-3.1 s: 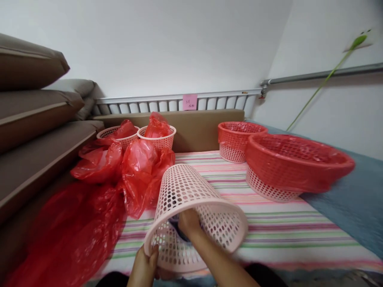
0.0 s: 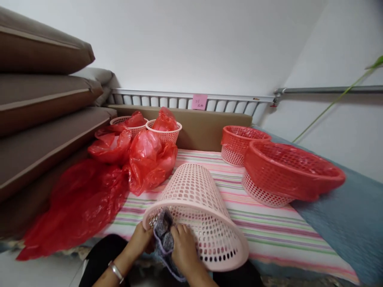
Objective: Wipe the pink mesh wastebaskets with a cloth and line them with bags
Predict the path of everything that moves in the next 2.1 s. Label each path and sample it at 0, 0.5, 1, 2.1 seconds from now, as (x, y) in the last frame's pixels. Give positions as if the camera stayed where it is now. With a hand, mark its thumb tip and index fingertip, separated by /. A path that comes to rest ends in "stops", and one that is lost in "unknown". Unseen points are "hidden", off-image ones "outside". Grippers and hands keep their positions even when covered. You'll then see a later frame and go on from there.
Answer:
pink mesh wastebasket: (193, 211) (197, 209) (190, 202) (192, 201)
blue-gray cloth: (166, 241) (170, 224) (174, 210) (185, 206)
left hand: (161, 221)/(161, 224) (162, 220)/(163, 222) (154, 216)/(157, 213) (155, 217)/(160, 212)

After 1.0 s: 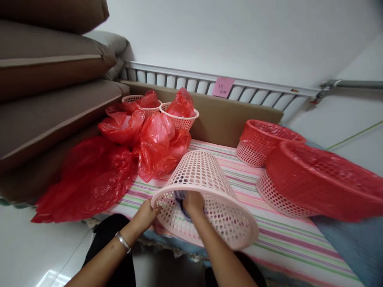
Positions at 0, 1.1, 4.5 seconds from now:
blue-gray cloth: (182, 201) (193, 198) (178, 210)
left hand: (163, 206)/(165, 203) (164, 207)/(168, 202) (167, 210)/(166, 211)
right hand: (187, 194)/(184, 188) (191, 181)/(190, 177) (183, 205)/(179, 198)

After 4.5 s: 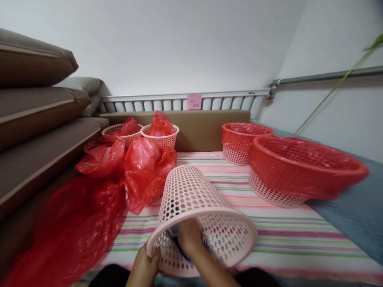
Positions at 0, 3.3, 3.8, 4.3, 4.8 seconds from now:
pink mesh wastebasket: (194, 217) (210, 234) (203, 221) (197, 212) (203, 213)
blue-gray cloth: (178, 238) (181, 258) (183, 234) (184, 215) (181, 235)
left hand: (163, 243)/(163, 244) (172, 258)/(175, 260) (166, 240)/(166, 248) (177, 240)/(174, 235) (173, 236)/(174, 229)
right hand: (181, 230)/(177, 222) (188, 244)/(182, 231) unknown

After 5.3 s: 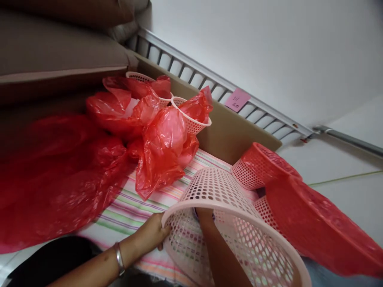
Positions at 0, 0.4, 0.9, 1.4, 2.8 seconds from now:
pink mesh wastebasket: (224, 223) (221, 232) (214, 219) (217, 222) (217, 224)
blue-gray cloth: (197, 214) (172, 246) hidden hidden (192, 215)
left hand: (171, 228)/(174, 234) (172, 227)/(174, 233) (157, 223)/(170, 217) (175, 233)/(174, 245) (160, 227)/(166, 229)
right hand: (190, 199)/(192, 195) (183, 254)/(178, 237) (182, 199)/(181, 196) unknown

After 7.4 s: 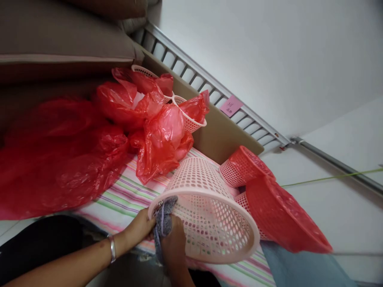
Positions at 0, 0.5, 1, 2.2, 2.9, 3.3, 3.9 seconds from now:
blue-gray cloth: (163, 223) (177, 202) (169, 210) (177, 203) (177, 206) (181, 205) (170, 222)
left hand: (163, 214)/(161, 223) (152, 208)/(163, 199) (153, 206)/(163, 200) (163, 219)/(158, 228) (153, 213)/(157, 217) (153, 211)/(157, 214) (152, 204)/(156, 207)
right hand: (166, 226)/(166, 218) (176, 184)/(178, 181) (175, 199)/(173, 195) (181, 186)/(179, 185) (181, 191)/(179, 186) (182, 190)/(181, 186) (175, 220)/(173, 212)

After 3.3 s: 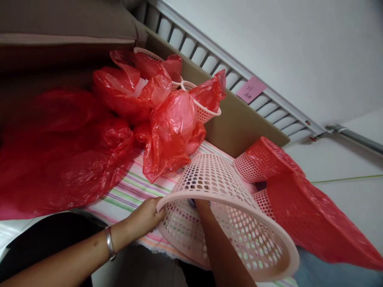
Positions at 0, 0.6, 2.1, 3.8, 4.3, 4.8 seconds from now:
pink mesh wastebasket: (220, 212) (216, 215) (217, 208) (221, 221) (216, 212) (214, 210)
blue-gray cloth: (193, 203) (182, 223) (189, 208) (172, 249) (176, 234) (180, 220)
left hand: (163, 211)/(167, 215) (161, 204)/(166, 206) (162, 204)/(168, 203) (175, 226)/(172, 228) (160, 209)/(165, 212) (161, 208)/(165, 211)
right hand: (194, 187)/(193, 182) (186, 221)/(185, 212) (186, 186)/(190, 182) (178, 226)/(179, 215) unknown

